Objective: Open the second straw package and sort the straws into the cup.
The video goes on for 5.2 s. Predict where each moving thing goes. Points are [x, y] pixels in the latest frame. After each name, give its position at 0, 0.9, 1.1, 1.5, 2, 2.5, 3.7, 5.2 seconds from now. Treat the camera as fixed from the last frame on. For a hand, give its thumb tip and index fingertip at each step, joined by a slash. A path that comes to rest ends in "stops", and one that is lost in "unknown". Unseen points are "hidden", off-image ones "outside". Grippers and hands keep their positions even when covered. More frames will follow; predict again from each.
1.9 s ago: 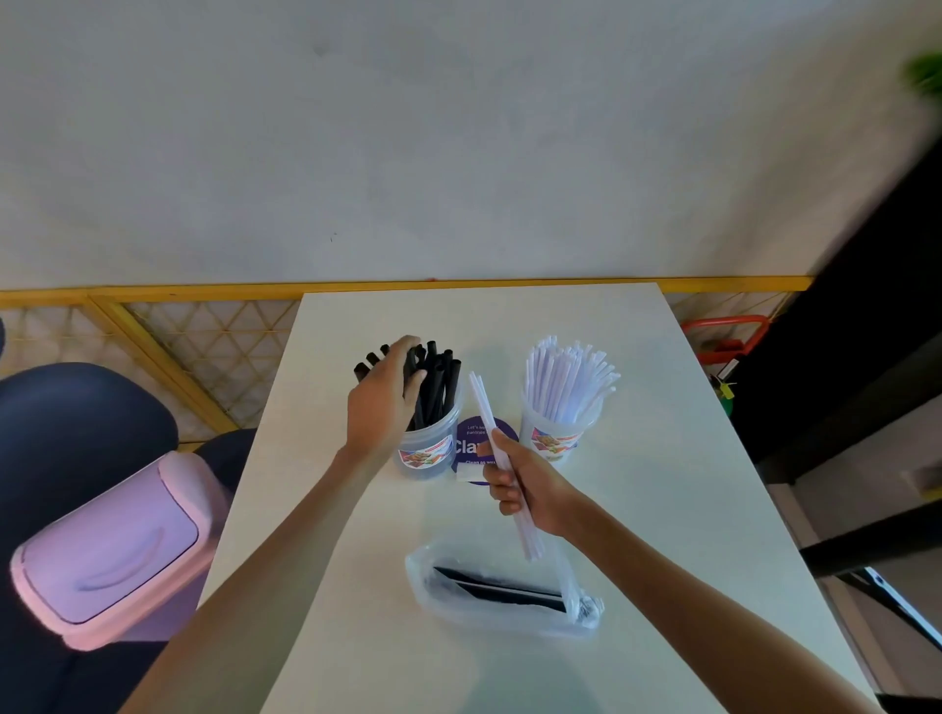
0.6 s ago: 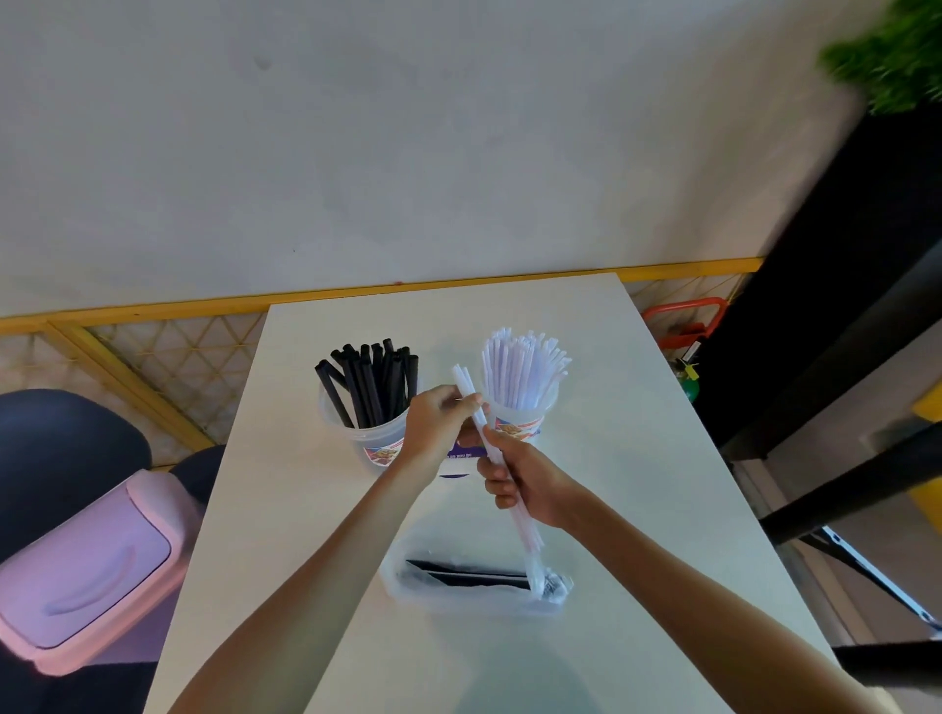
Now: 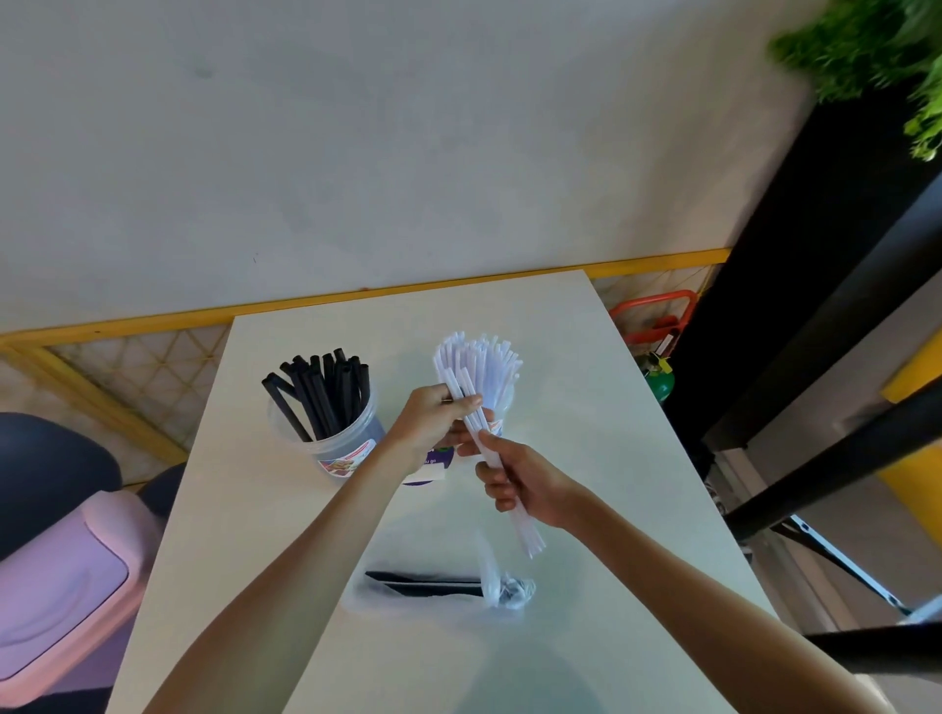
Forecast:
clear plastic straw bag: [439, 586] [439, 586] [439, 586] [439, 586] [439, 586] [439, 586] [434, 578] [425, 561]
bunch of white straws: [493, 461] [475, 359] hidden hidden hidden hidden hidden hidden
left hand: [477, 399]/[482, 402] [477, 340]/[464, 291] [490, 363]/[489, 332] [498, 373]/[491, 345] [492, 368]/[468, 337] [410, 453]/[418, 434] [350, 601]/[355, 578] [341, 581]/[354, 574]
right hand: [478, 428]/[461, 454] [524, 408]/[493, 443] [522, 412]/[495, 444] [519, 416]/[495, 444] [502, 418]/[477, 449] [424, 513]/[414, 523] [412, 602]/[407, 563] [417, 562]/[421, 549]

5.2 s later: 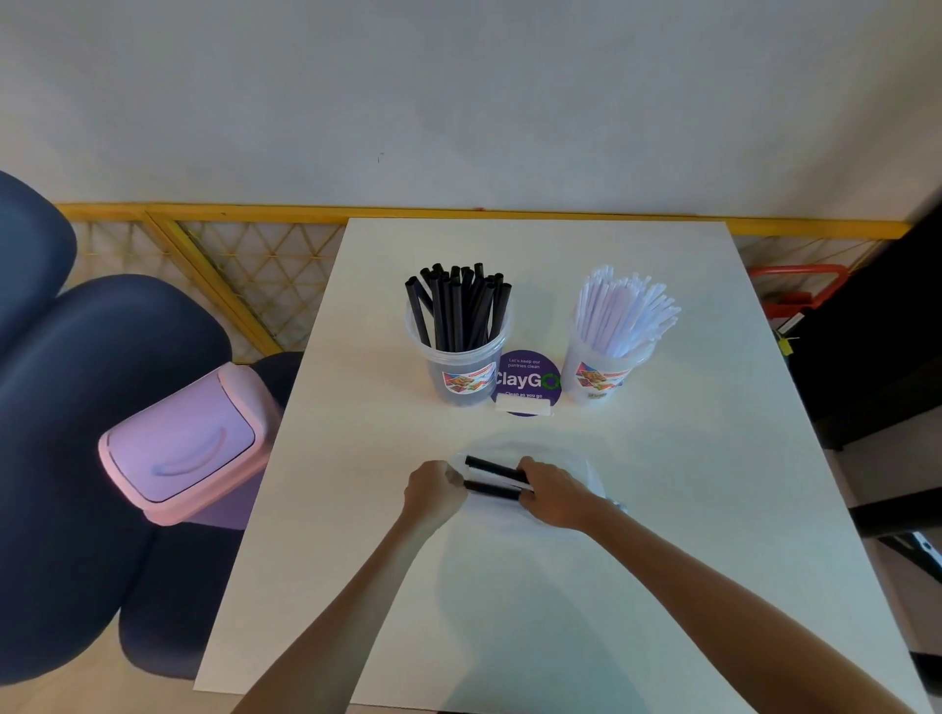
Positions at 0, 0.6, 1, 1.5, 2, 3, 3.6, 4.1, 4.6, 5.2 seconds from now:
black straw: [497, 470] [550, 424] [561, 409] [580, 434] [565, 402] [441, 297] hidden hidden hidden hidden
black straw: hidden [561, 421] [573, 402] [589, 419] [579, 391] [548, 371] [545, 371] [548, 366] [430, 196] [464, 305]
bunch of white straws: hidden [564, 432] [575, 421] [605, 427] [596, 411] [560, 380] [560, 383] [571, 385] [567, 386] [564, 379]
left hand: [452, 488]/[464, 485] [467, 478]/[470, 471] [543, 339]/[552, 360] [582, 360]/[593, 380] [561, 331]/[567, 346] [450, 285]/[444, 246] [474, 286]/[462, 267] [511, 276]/[512, 292] [376, 107]/[368, 111] [477, 292]/[469, 274]
right hand: [523, 488]/[525, 476] [548, 423]/[540, 416] [559, 385]/[550, 376] [562, 397]/[561, 402] [558, 378]/[527, 388] [537, 349]/[512, 360] [538, 348]/[515, 364] [544, 350]/[514, 369] [550, 352]/[516, 369] [541, 350]/[513, 364]

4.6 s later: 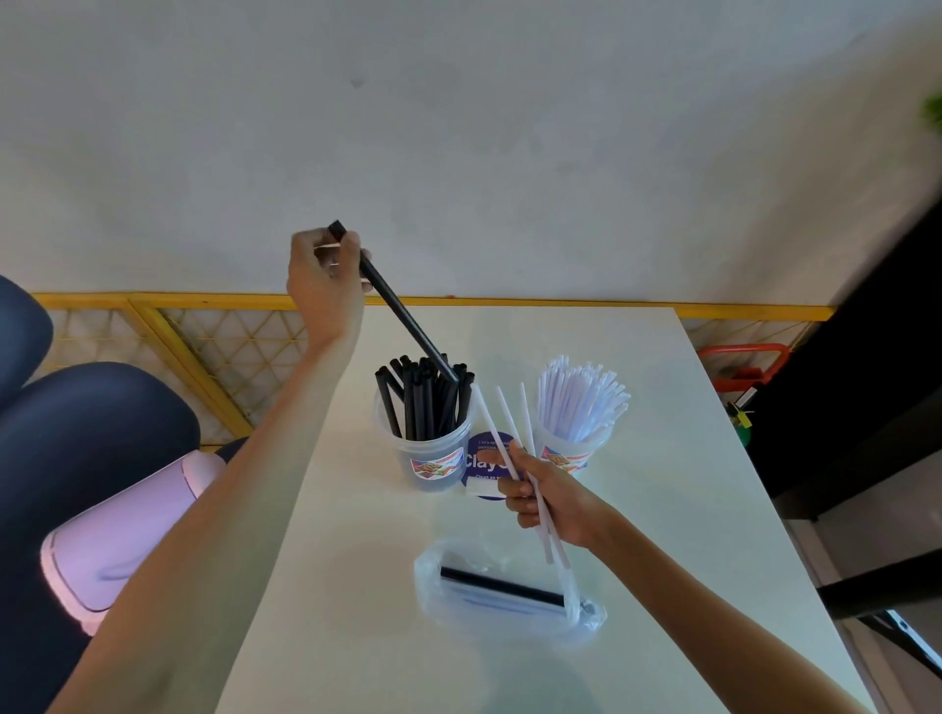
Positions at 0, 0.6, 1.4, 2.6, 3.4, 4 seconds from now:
black straw: [395, 303] [429, 395] hidden hidden hidden hidden
bunch of white straws: [527, 474] [524, 467] [527, 460] [568, 387] hidden hidden
left hand: [347, 232]/[340, 236] [442, 383]/[435, 365] [502, 386]/[500, 415] [575, 380]/[567, 360] [608, 403]/[592, 380] [530, 410]/[535, 390]
right hand: [510, 440]/[479, 458] [502, 439]/[476, 453] [517, 417]/[495, 440] [610, 445]/[579, 465] [593, 453]/[566, 471] [520, 505]/[508, 511]

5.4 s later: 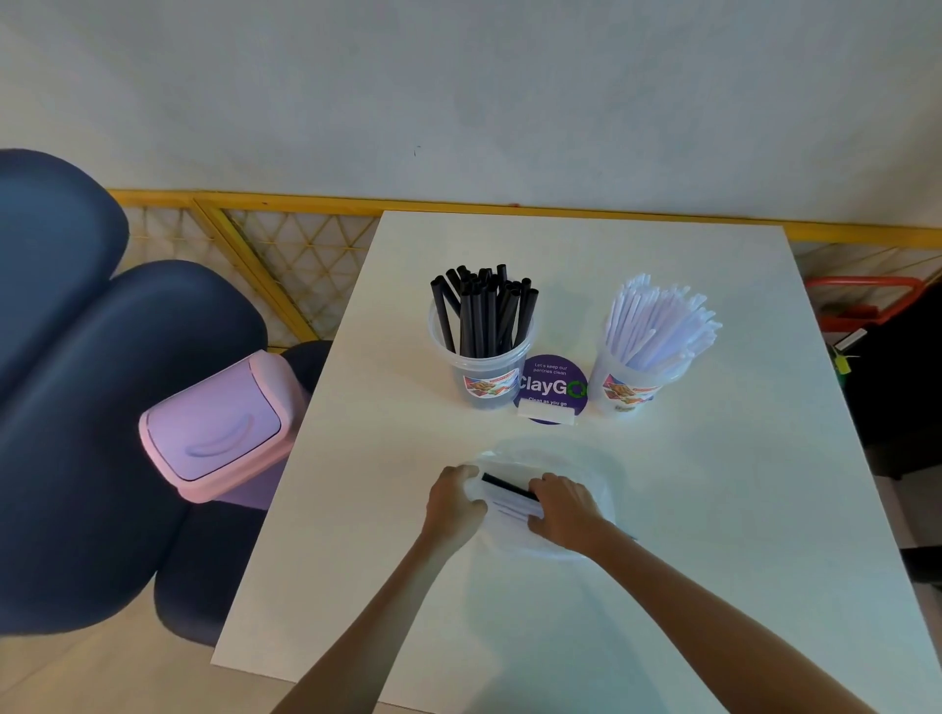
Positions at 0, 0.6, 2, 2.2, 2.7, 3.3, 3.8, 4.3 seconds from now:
black straw: [515, 489] hidden [651, 403] [674, 402] [727, 406] [769, 411] [755, 409] [753, 409]
bunch of white straws: [512, 505] [538, 460] [621, 401] [640, 399] [654, 331] [685, 259] [668, 331] hidden
left hand: [469, 503]/[473, 466] [476, 494]/[470, 465] [615, 325]/[640, 357] [633, 320]/[659, 348] [637, 256]/[654, 271] [683, 209]/[699, 225] [678, 299]/[676, 251] [702, 320]/[692, 287]
right hand: [528, 509]/[536, 490] [541, 479]/[533, 481] [626, 374]/[602, 391] [651, 371]/[620, 386] [697, 373]/[677, 382] [739, 377]/[722, 387] [728, 376]/[711, 387] [729, 375]/[707, 384]

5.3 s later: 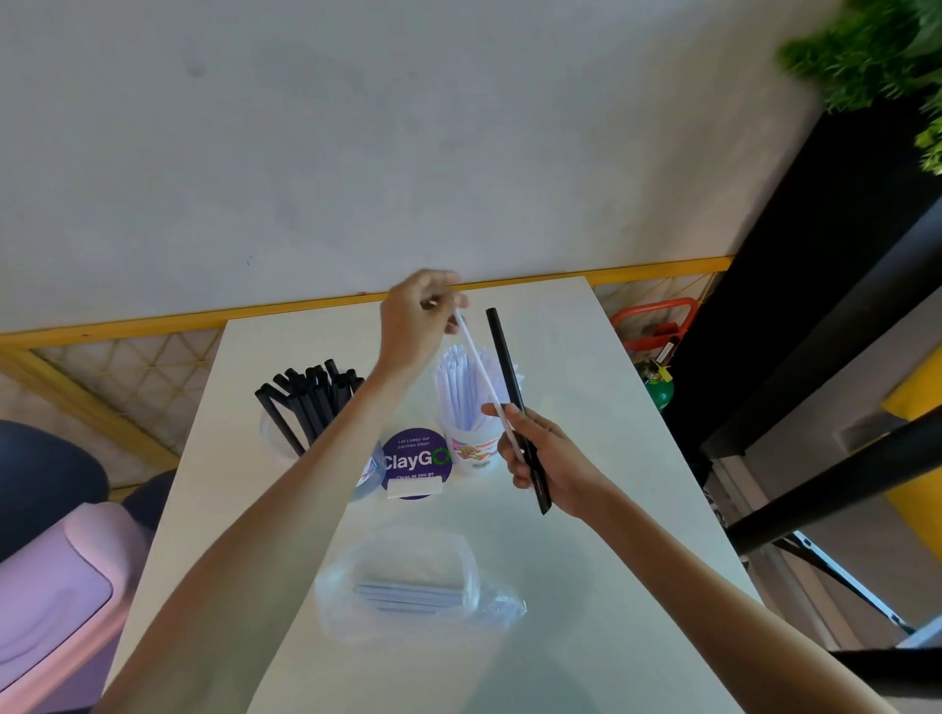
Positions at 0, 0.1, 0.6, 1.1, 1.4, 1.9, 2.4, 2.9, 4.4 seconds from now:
clear plastic straw bag: [412, 589] [412, 589] [412, 589] [412, 589] [412, 589] [412, 589] [412, 589] [412, 589] [430, 596]
black straw: [518, 411] [531, 417] [532, 424] [529, 425] [485, 428] [306, 368] [260, 408] hidden hidden
single white straw: [487, 380] [481, 355] hidden hidden hidden hidden hidden hidden hidden
left hand: [447, 297]/[454, 281] [416, 262]/[426, 244] [467, 343]/[475, 328] [478, 405]/[472, 382] [458, 362]/[424, 320] [281, 313]/[230, 266] [257, 380]/[232, 343] [281, 405]/[282, 380] [370, 635]/[363, 585]
right hand: [504, 406]/[479, 411] [515, 409]/[491, 415] [517, 414]/[492, 420] [513, 413]/[488, 421] [470, 421]/[444, 428] [373, 454]/[367, 461] [363, 498]/[356, 496] [363, 500]/[358, 500] [431, 602]/[419, 571]

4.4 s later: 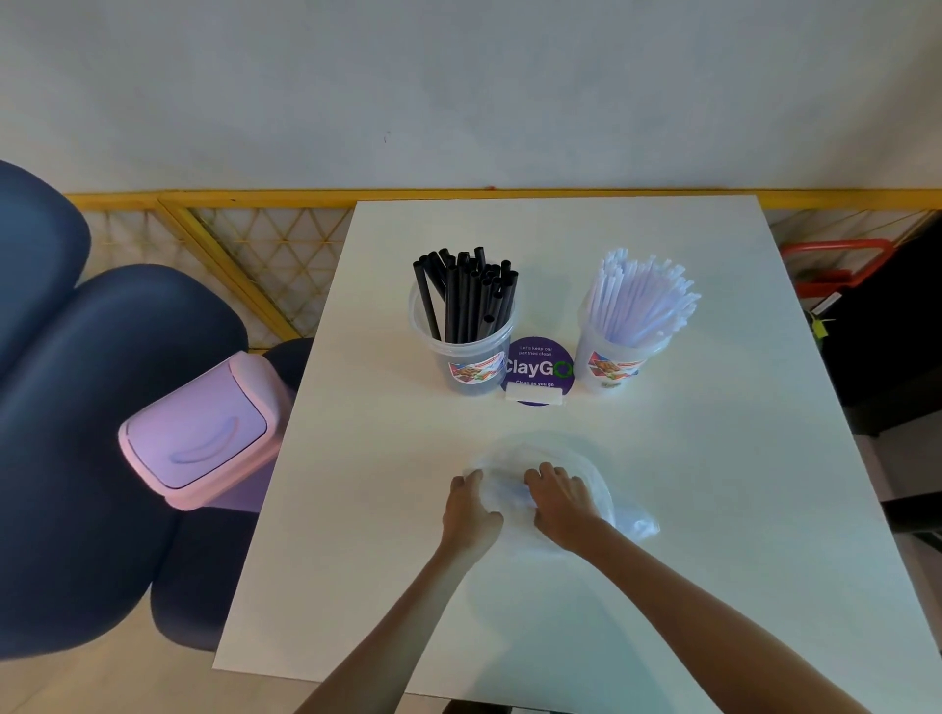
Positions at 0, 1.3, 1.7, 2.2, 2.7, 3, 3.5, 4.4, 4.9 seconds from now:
clear plastic straw bag: [545, 496] [557, 496] [566, 503] stops
bunch of white straws: [523, 493] [575, 437] [599, 425] [666, 439] [663, 400] [618, 261] [636, 277] hidden hidden
bunch of translucent straws: hidden hidden hidden hidden [707, 435] [722, 433] [720, 432] [726, 429] [733, 432]
left hand: [488, 515]/[481, 471] [490, 496]/[483, 466] [518, 399]/[525, 401] [638, 354]/[637, 371] [623, 314]/[631, 328] [580, 184]/[588, 191] [639, 249]/[625, 223] [682, 302]/[654, 264] [691, 304]/[674, 281]
right hand: [542, 501]/[531, 472] [558, 433]/[546, 427] [582, 394]/[574, 379] [631, 402]/[604, 398] [667, 385]/[613, 384] [693, 385]/[622, 375] [695, 385]/[625, 369] [694, 382]/[641, 365] [703, 387]/[646, 365]

